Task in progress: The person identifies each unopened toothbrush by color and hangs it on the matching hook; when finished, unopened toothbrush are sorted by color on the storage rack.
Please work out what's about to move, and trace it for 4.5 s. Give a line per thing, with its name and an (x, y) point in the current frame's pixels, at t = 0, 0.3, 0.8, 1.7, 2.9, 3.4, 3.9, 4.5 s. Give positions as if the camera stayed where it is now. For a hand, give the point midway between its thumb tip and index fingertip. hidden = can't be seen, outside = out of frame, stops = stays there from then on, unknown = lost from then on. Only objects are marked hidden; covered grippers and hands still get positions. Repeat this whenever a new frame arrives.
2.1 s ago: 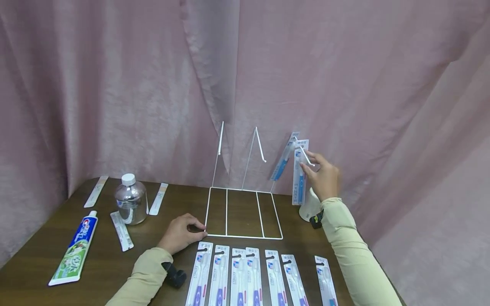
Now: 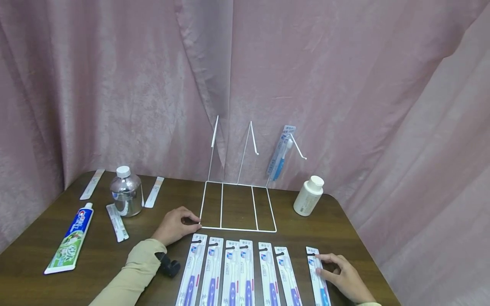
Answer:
blue toothbrush in blister pack: (320, 285) (320, 284) (323, 253) (286, 169) (280, 158) stops
purple toothbrush in blister pack: (290, 284) (290, 284) (290, 284) (290, 284) (290, 284) (290, 284) (289, 280) (290, 274)
right hand: (312, 263) (313, 261) (317, 223) (293, 157) (289, 250) (283, 262) (283, 260) (285, 253)

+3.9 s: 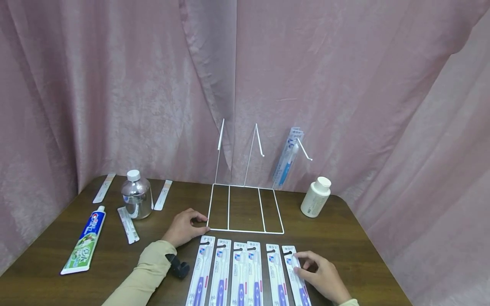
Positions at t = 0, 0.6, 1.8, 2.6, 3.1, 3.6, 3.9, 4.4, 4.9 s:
purple toothbrush in blister pack: (298, 282) (299, 276) (257, 168) (248, 152) stops
purple toothbrush in blister pack: (278, 281) (278, 281) (278, 281) (278, 281) (278, 281) (278, 281) (277, 278) (278, 277) (280, 253)
right hand: (291, 262) (293, 255) (259, 152) (262, 156) (281, 247) (273, 260) (274, 260) (275, 258) (276, 223)

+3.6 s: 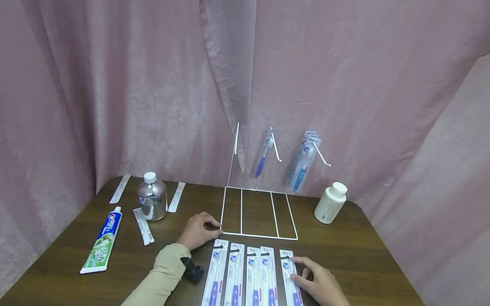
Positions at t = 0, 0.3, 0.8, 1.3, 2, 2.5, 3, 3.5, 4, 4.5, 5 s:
purple toothbrush in blister pack: (292, 285) (293, 286) (294, 285) (295, 261) (286, 173) (268, 169) (267, 165) (265, 161) stops
right hand: (288, 267) (288, 266) (289, 265) (290, 229) (284, 159) (272, 153) (273, 153) (270, 245) (266, 264) (267, 263) (273, 262)

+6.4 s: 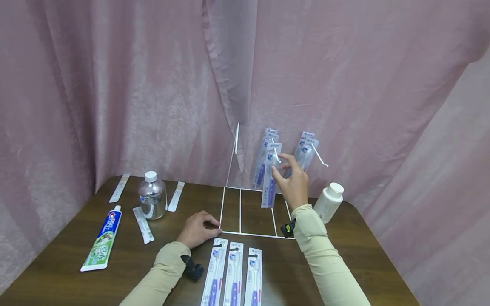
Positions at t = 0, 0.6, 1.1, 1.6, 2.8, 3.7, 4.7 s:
purple toothbrush in blister pack: (271, 176) (266, 168) (264, 167) (264, 167) (264, 167) (264, 167) hidden
purple toothbrush in blister pack: (253, 284) (253, 284) (253, 284) (253, 283) (276, 268) (277, 177) (267, 169)
right hand: (273, 161) (273, 157) (265, 231) (253, 265) (274, 238) (279, 161) (269, 191)

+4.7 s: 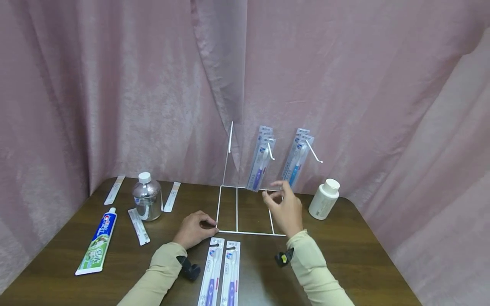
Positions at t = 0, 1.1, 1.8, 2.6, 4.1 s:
purple toothbrush in blister pack: (230, 279) (230, 281) (243, 276) (284, 182) (260, 173)
right hand: (265, 189) (236, 255) (244, 249) (284, 163) (233, 216)

